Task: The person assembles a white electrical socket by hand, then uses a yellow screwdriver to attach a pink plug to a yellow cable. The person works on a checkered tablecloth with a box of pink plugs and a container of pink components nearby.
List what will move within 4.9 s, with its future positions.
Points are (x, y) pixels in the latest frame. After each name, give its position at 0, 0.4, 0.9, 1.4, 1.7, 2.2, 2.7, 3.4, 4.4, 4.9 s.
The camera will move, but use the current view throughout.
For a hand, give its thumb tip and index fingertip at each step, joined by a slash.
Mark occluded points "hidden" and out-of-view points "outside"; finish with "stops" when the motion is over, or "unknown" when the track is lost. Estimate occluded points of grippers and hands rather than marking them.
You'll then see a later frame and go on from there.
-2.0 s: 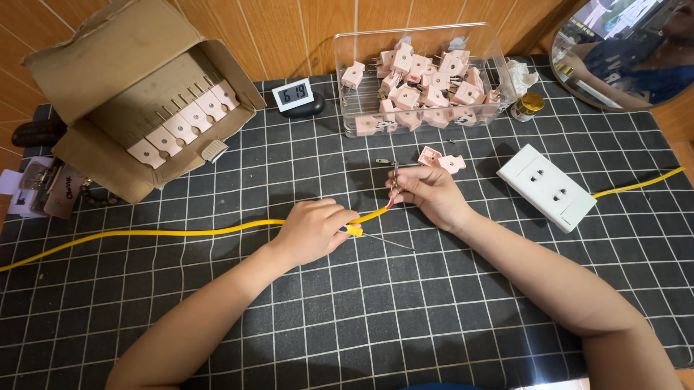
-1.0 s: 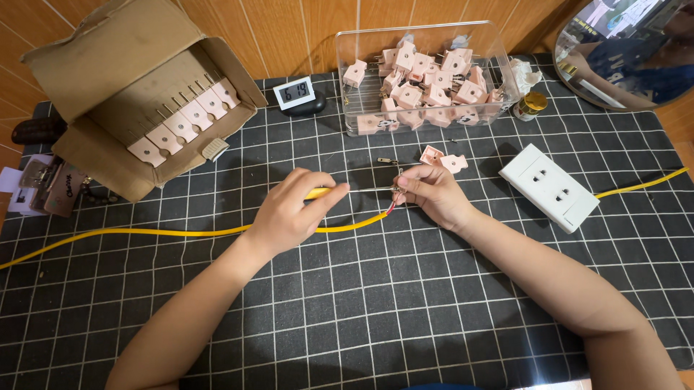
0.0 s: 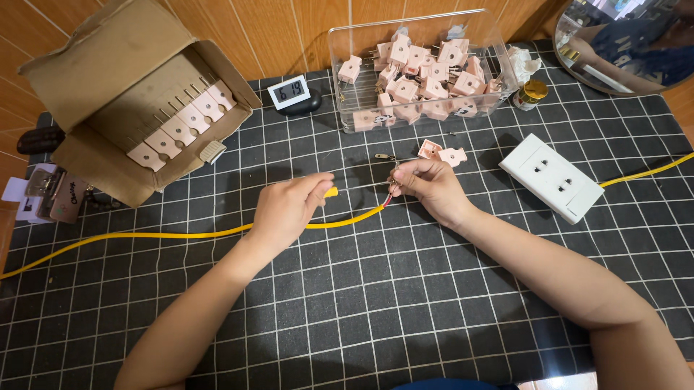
yellow screwdriver: (332, 192) (351, 224) (344, 218) (304, 174) (363, 242) (357, 231) (349, 234) (358, 247) (343, 196) (343, 198)
yellow cable with stripped end: (201, 235) (197, 234) (193, 227) (136, 212) (117, 217) stops
pink plug base half: (453, 156) (453, 156) (453, 156) (453, 156) (453, 156) (453, 156) (423, 172) (386, 227) (406, 173) (404, 173)
metal plug pin: (395, 175) (398, 174) (397, 181) (392, 186) (377, 228) (376, 225) (373, 219) (379, 224) (395, 164) (395, 165)
left hand: (327, 184)/(331, 179) (348, 224)/(350, 215) (340, 220)/(343, 211) (306, 185)/(305, 176) (361, 225)/(374, 216) (361, 223)/(368, 217) (361, 218)/(367, 211) (363, 229)/(371, 224) (345, 201)/(346, 188) (346, 201)/(346, 191)
right hand: (395, 173)/(391, 172) (402, 167)/(394, 171) (402, 173)/(393, 182) (396, 180)/(391, 180) (377, 223)/(370, 218) (449, 180)/(439, 149) (424, 177)/(413, 178) (376, 243)/(381, 248) (398, 176)/(394, 181) (398, 178)/(395, 176)

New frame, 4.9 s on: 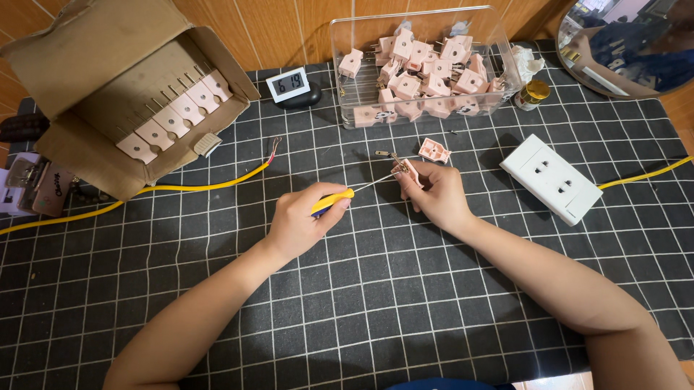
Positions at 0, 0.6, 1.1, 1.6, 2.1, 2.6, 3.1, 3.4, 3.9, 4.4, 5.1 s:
yellow screwdriver: (345, 195) (344, 196) (339, 190) (348, 200) (356, 201) (350, 199) (351, 201) (334, 179) (340, 187) (328, 189) (353, 226)
pink plug base half: (407, 171) (408, 172) (409, 173) (408, 173) (405, 178) (405, 179) (407, 174) (408, 170) (412, 160) (413, 161) (393, 195)
metal plug pin: (397, 163) (397, 164) (397, 163) (396, 163) (394, 167) (393, 169) (396, 164) hidden hidden hidden (386, 174)
metal plug pin: (383, 154) (383, 154) (383, 154) (383, 154) (383, 154) (383, 154) (383, 154) (383, 154) (383, 154) (378, 158) (364, 204)
left hand: (347, 199)/(347, 188) (347, 199)/(350, 191) (341, 197)/(350, 193) (349, 206)/(349, 186) (356, 211)/(365, 199) (352, 206)/(357, 202) (349, 208)/(362, 203) (330, 180)/(337, 171) (352, 195)/(348, 180) (343, 188)/(337, 194) (355, 211)/(361, 206)
right hand: (400, 176)/(396, 173) (401, 175)/(400, 179) (400, 176)/(403, 183) (399, 178)/(400, 176) (399, 180)/(398, 175) (399, 181)/(402, 184) (401, 178)/(405, 183) (403, 168)/(400, 180) (410, 146)/(398, 164) (415, 148)/(401, 168) (391, 181)/(381, 203)

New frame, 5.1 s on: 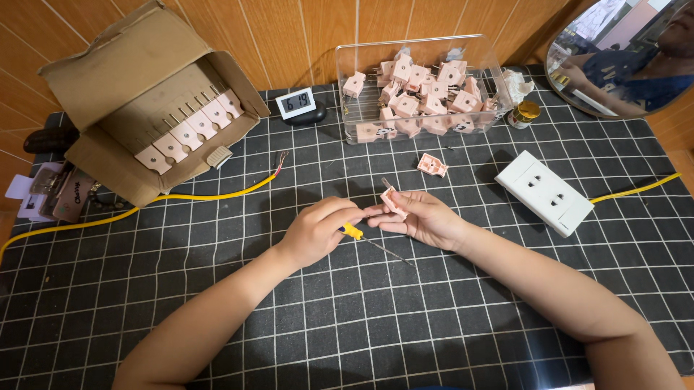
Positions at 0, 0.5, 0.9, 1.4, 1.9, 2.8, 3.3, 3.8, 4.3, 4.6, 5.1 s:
yellow screwdriver: (355, 233) (347, 223) (351, 227) (354, 230) (322, 187) (344, 203) (348, 210) stops
pink plug base half: (393, 204) (382, 213) (380, 218) (380, 221) (395, 194) (398, 188) (394, 191) stops
metal plug pin: (386, 184) (381, 198) (376, 209) (375, 211) (391, 181) (395, 177) (389, 179) stops
metal plug pin: (365, 213) (366, 213) (369, 216) (368, 212) (382, 183) (388, 179) (382, 182) stops
left hand: (356, 219)/(362, 214) (355, 211)/(361, 208) (357, 216)/(363, 212) (358, 216)/(366, 211) (334, 192)/(337, 175) (343, 210)/(344, 201) (350, 219)/(346, 208) (355, 216)/(351, 204) (346, 220)/(343, 204) (350, 221)/(347, 205) (342, 221)/(350, 210)
right hand: (390, 191)/(381, 212) (379, 209)/(376, 229) (377, 218)/(379, 237) (375, 228)/(378, 240) (391, 196)/(385, 202) (395, 189)/(387, 189) (392, 196)/(385, 190) stops

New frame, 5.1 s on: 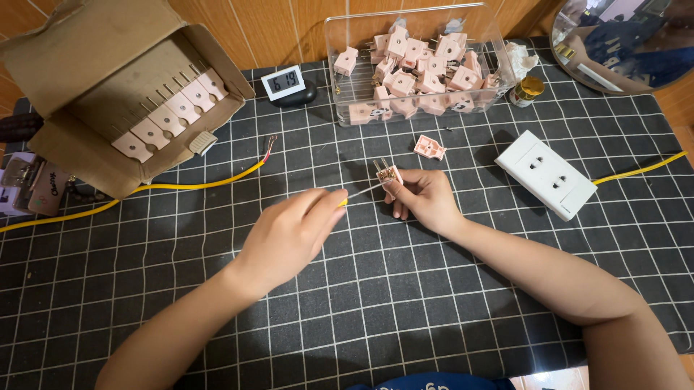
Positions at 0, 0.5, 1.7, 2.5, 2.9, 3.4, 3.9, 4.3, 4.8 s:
yellow screwdriver: (343, 203) (347, 203) (329, 175) (315, 173) stops
pink plug base half: (390, 178) (389, 178) (426, 148) (387, 203) (391, 193) (387, 191) (383, 194) (380, 202) (378, 206)
pink plug cover half: (429, 147) (429, 147) hidden (368, 215) (366, 209) (364, 201) (365, 207) (370, 203) (371, 207)
metal plug pin: (384, 164) (383, 164) (415, 136) (376, 187) (386, 174) (383, 172) (381, 176) hidden hidden
metal plug pin: (377, 167) (376, 167) (411, 141) (369, 192) (377, 177) (373, 177) (370, 180) hidden hidden
left hand: (335, 211)/(344, 199) (342, 213)/(346, 200) (326, 180)/(326, 172) (371, 230)/(365, 200) (350, 205)/(358, 188) (359, 223)/(360, 182) (364, 225)/(361, 191) (368, 222)/(362, 188) (371, 223)/(367, 191)
right hand: (388, 182)/(381, 173) (389, 184)/(380, 176) (421, 153)/(422, 152) (378, 205)/(371, 201) (384, 191)/(373, 192) (379, 192)/(369, 192) (376, 192)/(368, 191) (378, 198)/(357, 197) (382, 201)/(355, 197)

